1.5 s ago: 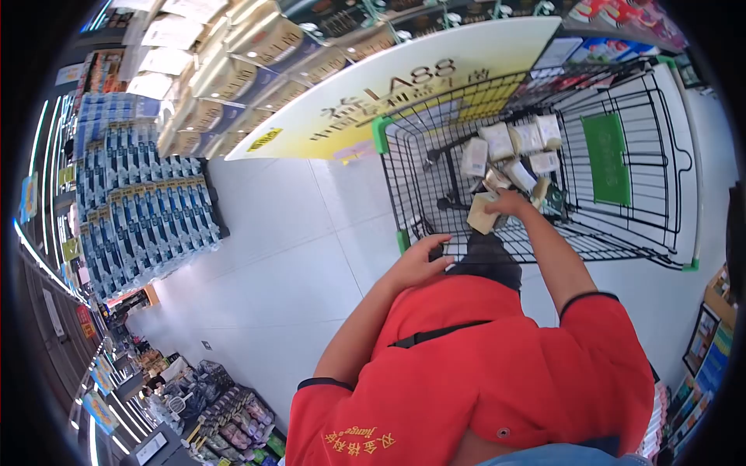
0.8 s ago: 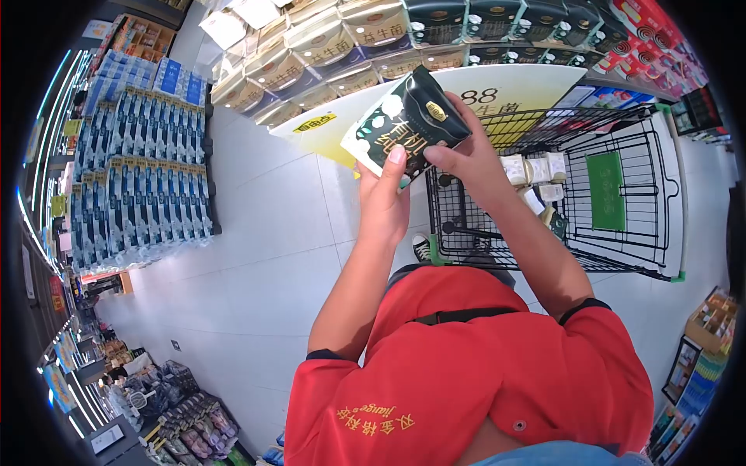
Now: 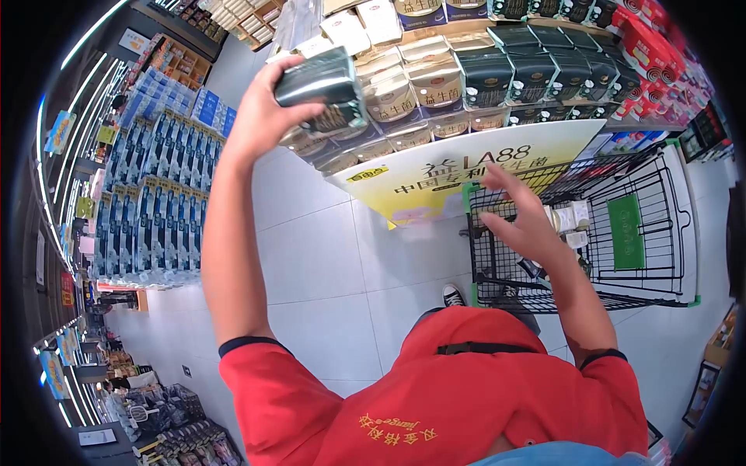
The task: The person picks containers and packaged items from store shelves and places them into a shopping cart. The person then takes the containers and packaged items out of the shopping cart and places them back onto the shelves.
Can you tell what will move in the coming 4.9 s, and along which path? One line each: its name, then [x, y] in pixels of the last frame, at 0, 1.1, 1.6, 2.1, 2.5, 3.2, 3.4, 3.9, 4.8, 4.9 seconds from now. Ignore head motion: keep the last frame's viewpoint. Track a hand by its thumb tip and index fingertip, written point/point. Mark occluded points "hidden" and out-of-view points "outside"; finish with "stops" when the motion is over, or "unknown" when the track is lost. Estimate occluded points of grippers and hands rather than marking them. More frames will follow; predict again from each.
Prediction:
dark green sanitary pad pack: [321, 91] [290, 76] [283, 85] stops
gold and purple sanitary pad pack: [538, 256] [538, 256] [538, 256] [529, 260] [517, 264] [529, 208] [531, 213] [497, 221] [349, 53] [347, 55]
left hand: [321, 110]/[305, 64] [298, 77]/[231, 77] [345, 117]/[279, 112] [461, 290]/[450, 268] [481, 297]/[477, 281] [518, 199]/[504, 188] [518, 211]/[502, 193] [486, 226]/[489, 212] [397, 314]/[396, 305] [393, 317]/[392, 309]
right hand: [488, 220]/[496, 164] [530, 299]/[532, 299] [541, 278]/[538, 271] [530, 263]/[541, 249] [518, 262]/[528, 252] [549, 210]/[540, 201] [553, 209]/[543, 198] [532, 229]/[529, 186] [353, 56]/[361, 24] [352, 57]/[359, 24]

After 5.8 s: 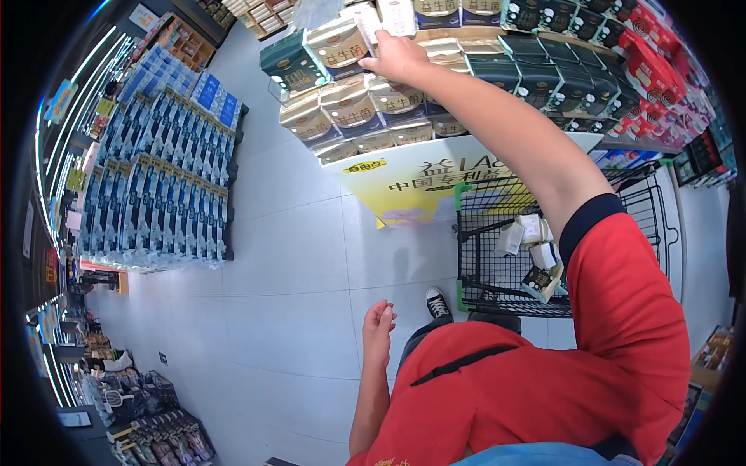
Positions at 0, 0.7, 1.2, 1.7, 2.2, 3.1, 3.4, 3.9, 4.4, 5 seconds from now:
dark green sanitary pad pack: [540, 282] [540, 282] [537, 284] [535, 260] [524, 224] [492, 223] [451, 235] [515, 200] [513, 194] [474, 191]
black and green shopping cart: [542, 245] [542, 245] [542, 245] [542, 245] [542, 245] [542, 245] [568, 246] [573, 246] [578, 244] [591, 248]
left hand: [388, 309]/[386, 303] [468, 300]/[468, 285] [478, 304]/[479, 291] [517, 282]/[510, 268] [516, 193]/[508, 189] [505, 209]/[509, 208] [446, 223]/[471, 212] [494, 188]/[524, 186] [483, 179]/[508, 173] [444, 185]/[461, 171]
right hand: [364, 62]/[380, 43] [560, 247]/[563, 243] [540, 279]/[546, 285] [541, 256]/[538, 263] [546, 245]/[529, 241] [537, 278]/[545, 236] [552, 312]/[556, 302] [551, 321]/[562, 313] [560, 300]/[569, 295] [571, 289]/[574, 294]

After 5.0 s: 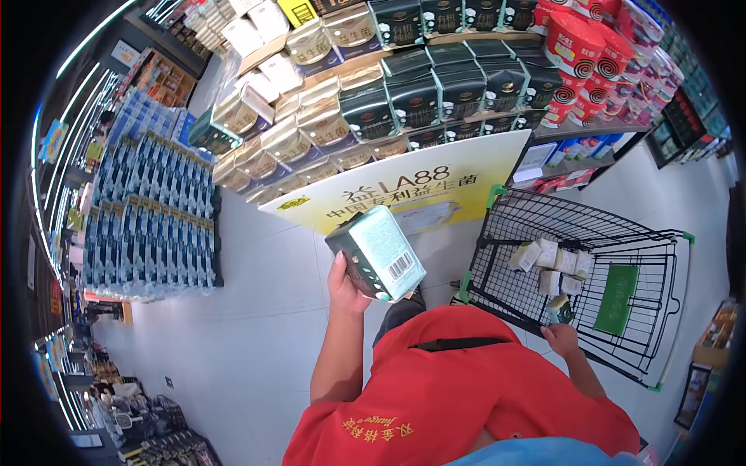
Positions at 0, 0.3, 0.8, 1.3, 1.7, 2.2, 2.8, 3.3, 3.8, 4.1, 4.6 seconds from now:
dark green sanitary pad pack: [212, 134] [212, 134] [212, 134] [212, 134] [212, 134] [212, 134] [212, 134] [224, 121] [225, 125] [224, 126] [218, 133]
dark green sanitary pad pack: [377, 254] [402, 226] [400, 189] [520, 35] [517, 26] [526, 28] stops
left hand: [338, 253]/[362, 231] [386, 232]/[382, 197] [388, 214]/[366, 162] [323, 189]/[319, 160] [316, 193]/[308, 168] [320, 210]/[313, 187] [245, 169]/[236, 145] [233, 126]/[230, 94] [234, 115]/[232, 86] [237, 120]/[233, 93] [212, 141]/[204, 110]
right hand: [544, 330]/[549, 334] [529, 278]/[532, 268] [402, 208]/[414, 151] [512, 38]/[528, 17] [511, 11]/outside [514, 21]/[531, 2] [502, 28]/[504, 10] [506, 211]/[507, 199] [506, 265]/[505, 261] [499, 269]/[498, 264] [445, 217]/[443, 214]

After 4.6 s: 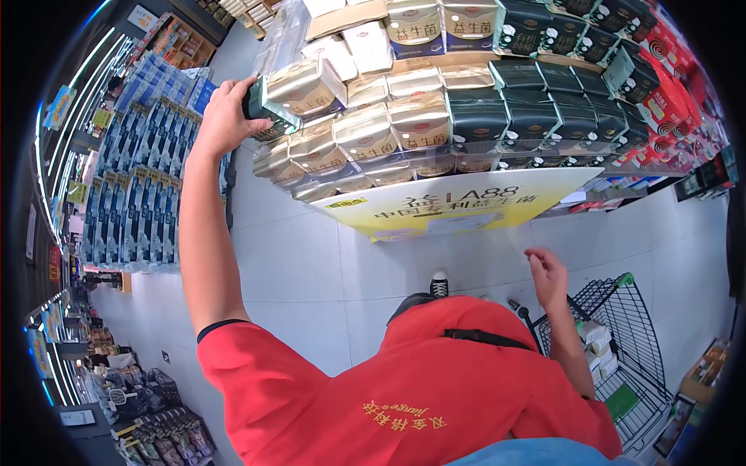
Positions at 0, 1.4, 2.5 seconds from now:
dark green sanitary pad pack: [269, 112] [284, 330] [407, 134]
gold and purple sanitary pad pack: [305, 89] [254, 109] [342, 69]
left hand: [261, 122]/[253, 78] [270, 354]/[261, 335] [425, 144]/[367, 88]
right hand: [533, 258]/[529, 253] [261, 108]/[256, 80] [557, 259]/[559, 249]

